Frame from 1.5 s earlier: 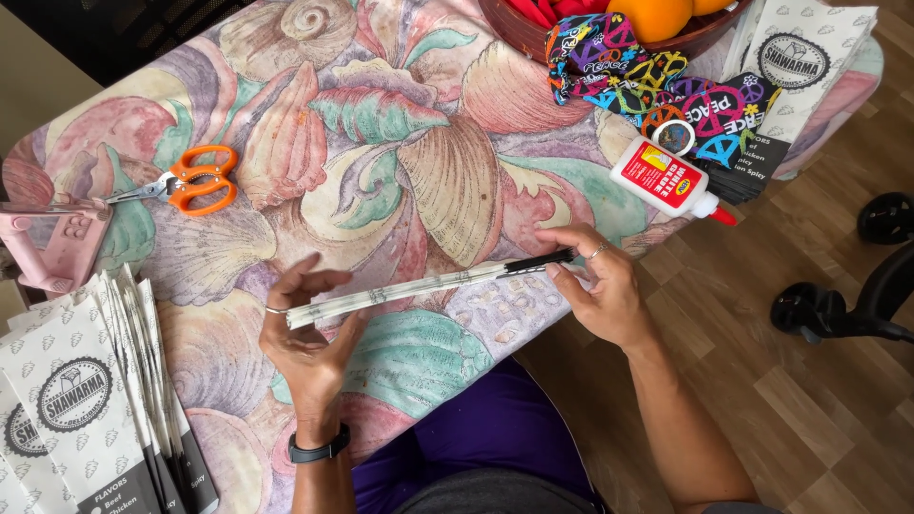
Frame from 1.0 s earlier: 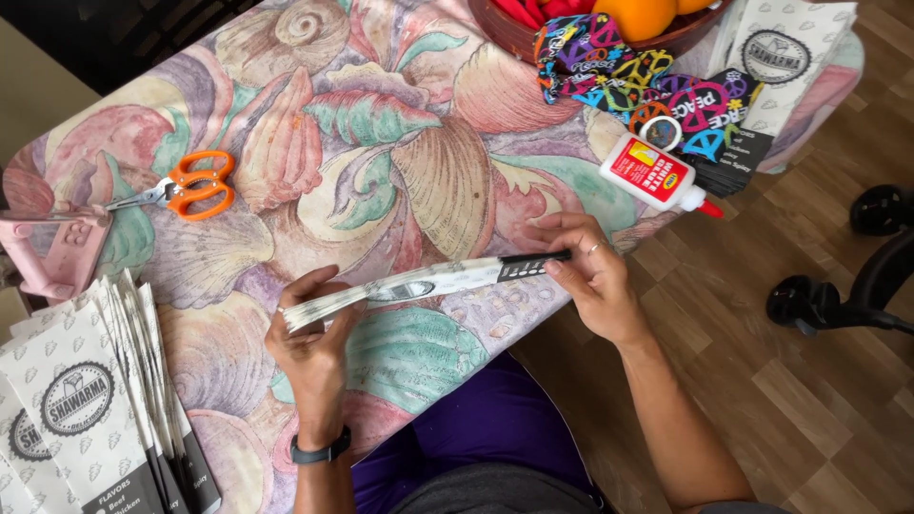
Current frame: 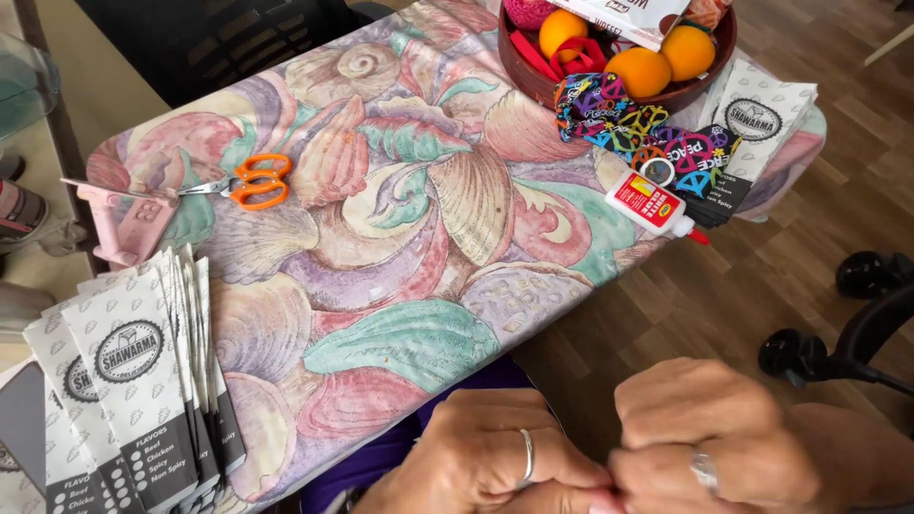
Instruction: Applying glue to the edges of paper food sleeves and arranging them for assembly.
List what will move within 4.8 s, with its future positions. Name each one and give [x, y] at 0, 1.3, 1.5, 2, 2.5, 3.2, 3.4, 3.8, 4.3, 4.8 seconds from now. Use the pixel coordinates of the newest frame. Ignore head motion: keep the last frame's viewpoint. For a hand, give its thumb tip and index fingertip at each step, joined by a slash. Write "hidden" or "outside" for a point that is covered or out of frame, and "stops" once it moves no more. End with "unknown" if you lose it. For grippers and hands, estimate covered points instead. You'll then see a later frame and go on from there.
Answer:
bunch of shawarma paper sleeves: hidden [521, 402] [480, 406] [541, 332] [467, 296] [806, 142] [776, 137] hidden hidden hidden
shawarma paper sleeve: [137, 374] [137, 374] [137, 374] [137, 374] [137, 374] [137, 374] [137, 374] [165, 345] [269, 306] [374, 271]
shawarma paper sleeve: hidden hidden hidden hidden hidden hidden hidden hidden [219, 337] [302, 318]
left hand: [607, 506]/[602, 491] [534, 363]/[533, 361] [493, 348]/[489, 348] [458, 375]/[450, 313] [417, 320]/[393, 289] [245, 311]/[219, 290] [148, 346]/[120, 328] [187, 350]/[169, 320] [324, 299]/[257, 280] [342, 324]/[298, 280]
right hand: [624, 479]/[633, 481] [560, 366]/[560, 361] [590, 354]/[581, 322] [618, 296]/[632, 272] [548, 285]/[546, 257] [791, 159]/[827, 124] [767, 160]/[792, 132] unknown

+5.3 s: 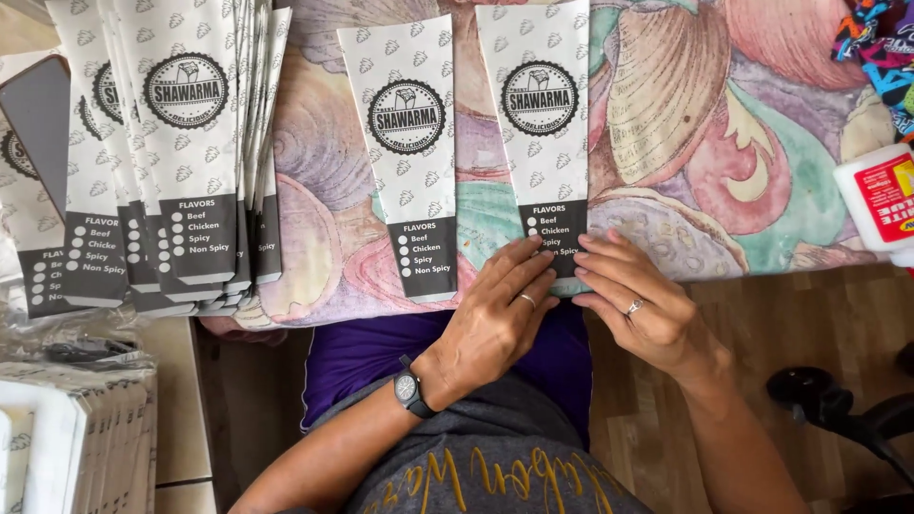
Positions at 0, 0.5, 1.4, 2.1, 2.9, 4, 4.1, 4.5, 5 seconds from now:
shawarma paper sleeve: [544, 136] [549, 141] [560, 145] [754, 111] [753, 115] [753, 115] [753, 115] [794, 113] [802, 119]
shawarma paper sleeve: [410, 154] [410, 154] [410, 154] [522, 132] [531, 150] [535, 149] [536, 148] [679, 114] [718, 121]
left hand: [564, 297]/[558, 275] [562, 280]/[555, 274] [546, 278]/[557, 269] [544, 245]/[550, 206] [544, 297]/[540, 286] [534, 284]/[557, 254] [541, 284]/[568, 249] [677, 252]/[716, 211] [731, 261]/[755, 214]
right hand: [569, 291]/[571, 273] [576, 279]/[577, 278] [600, 261]/[587, 259] [783, 241]/[769, 219] [558, 289]/[558, 283] [601, 271]/[590, 271] [645, 259]/[634, 251] [789, 235]/[799, 218] [807, 240]/[820, 222]

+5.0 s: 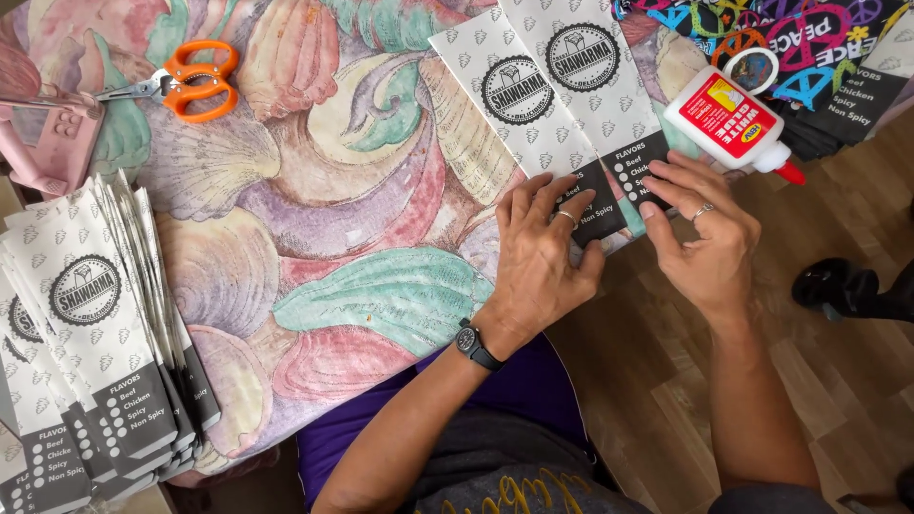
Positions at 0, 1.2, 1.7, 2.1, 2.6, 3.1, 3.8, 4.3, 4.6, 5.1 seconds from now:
shawarma paper sleeve: [533, 123] [549, 114] stops
shawarma paper sleeve: [97, 321] [199, 268] [348, 225] [369, 213] [372, 221] [382, 215] [461, 166] [492, 146] stops
shawarma paper sleeve: hidden [155, 304] [298, 257] [300, 266] [300, 266] [300, 266] [300, 266] [300, 266] [300, 264] [372, 224]
shawarma paper sleeve: hidden [118, 319] [193, 300] stops
left hand: [593, 242]/[589, 194] [248, 314]/[171, 301] [333, 315]/[279, 279] [431, 353]/[418, 328] [426, 344]/[419, 338] [434, 329]/[422, 325] [506, 291]/[516, 249] [542, 264]/[539, 214] [322, 338]/[323, 272] [396, 299]/[384, 279]
right hand: [646, 197]/[647, 178] [603, 209]/[597, 201] [404, 344]/[384, 323] [428, 344]/[422, 327] [435, 334]/[432, 333] [439, 324]/[443, 320] [602, 231]/[594, 214] [604, 230]/[597, 215] [609, 233]/[601, 229] [429, 354]/[415, 340]

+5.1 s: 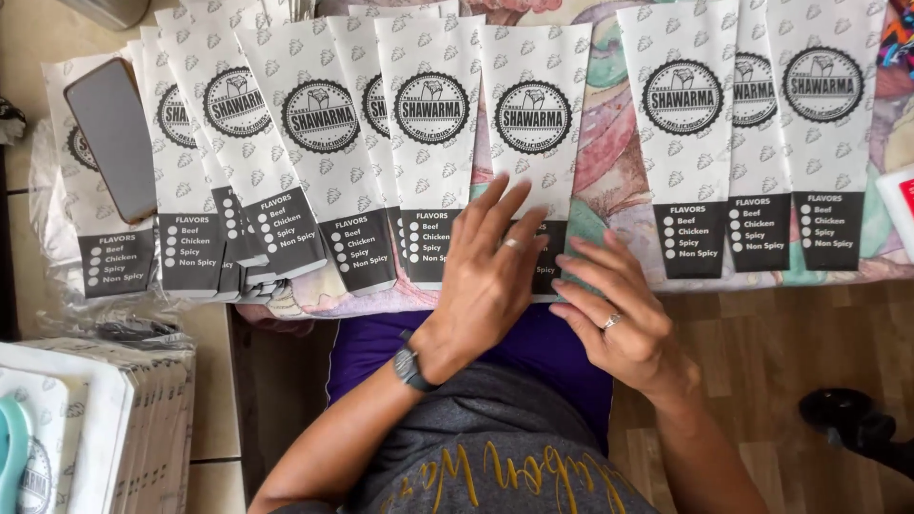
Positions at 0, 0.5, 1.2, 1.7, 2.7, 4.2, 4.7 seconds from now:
shawarma paper sleeve: [533, 154] [536, 151] [533, 152] [534, 153] [536, 148] [626, 140] [620, 139]
shawarma paper sleeve: [430, 146] [430, 146] [430, 146] [430, 146] [430, 146] [430, 146] [519, 146]
left hand: [541, 236]/[545, 210] [549, 299]/[544, 286] [540, 297]/[536, 291] [538, 283]/[530, 283] [538, 284]/[540, 267] [570, 261]/[616, 229] [540, 241]/[543, 206]
right hand: [549, 301]/[547, 282] [557, 298]/[557, 286] [556, 292]/[554, 291] [556, 279]/[563, 283] [562, 273]/[569, 261] [699, 263]/[700, 249] [611, 278]/[606, 265]

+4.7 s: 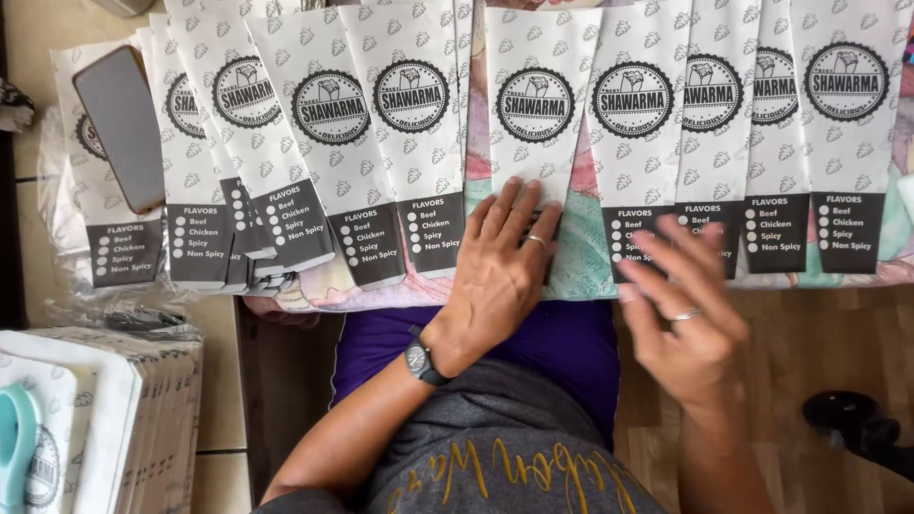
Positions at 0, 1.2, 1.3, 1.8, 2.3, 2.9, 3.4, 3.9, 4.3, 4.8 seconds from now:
shawarma paper sleeve: [533, 143] [525, 148] [525, 147] [550, 147] [568, 144] [576, 143] stops
shawarma paper sleeve: [418, 134] [418, 134] [418, 134] [418, 134] [418, 134] [499, 147] stops
shawarma paper sleeve: hidden hidden hidden hidden hidden [428, 128] [422, 130] [414, 151] stops
left hand: [552, 239]/[557, 204] [527, 282]/[526, 272] [517, 281]/[525, 272] [542, 284]/[567, 258] [559, 278]/[581, 250] [499, 269]/[533, 229] [447, 255]/[467, 218] [502, 297]/[500, 271] [503, 298]/[499, 285] [507, 282]/[497, 282]
right hand: [626, 280]/[621, 265] [546, 279]/[556, 281] [552, 279]/[562, 282] [649, 267]/[652, 249] [630, 273]/[639, 251] [577, 276]/[578, 256] [579, 280]/[574, 260] [513, 294]/[508, 274] [515, 295]/[517, 282] [519, 282]/[526, 281]

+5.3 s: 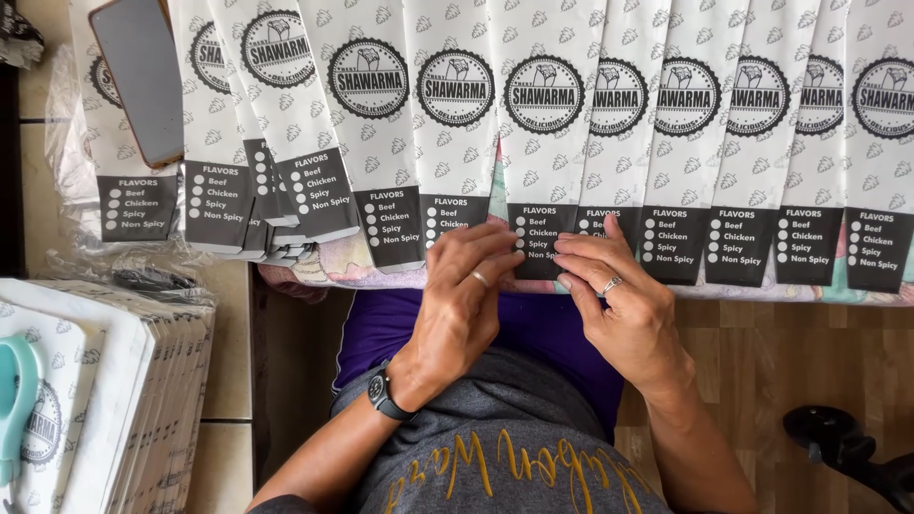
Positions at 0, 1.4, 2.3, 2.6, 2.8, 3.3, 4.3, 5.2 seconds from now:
shawarma paper sleeve: [374, 119] [374, 119] [374, 119] [378, 115] [423, 123] [410, 125] [402, 129] [400, 137]
left hand: [503, 265]/[524, 257] [470, 279]/[465, 267] [457, 258]/[466, 254] [385, 248]/[408, 221] [414, 258]/[440, 233] [414, 279]/[411, 255] [379, 258]/[399, 249] [272, 162]/[271, 146]
right hand: [560, 268]/[555, 259] [483, 280]/[488, 268] [493, 264]/[494, 259] [495, 268]/[490, 259] [494, 270]/[485, 257] [431, 282]/[427, 264] [426, 264]/[424, 264] [423, 272]/[418, 266]

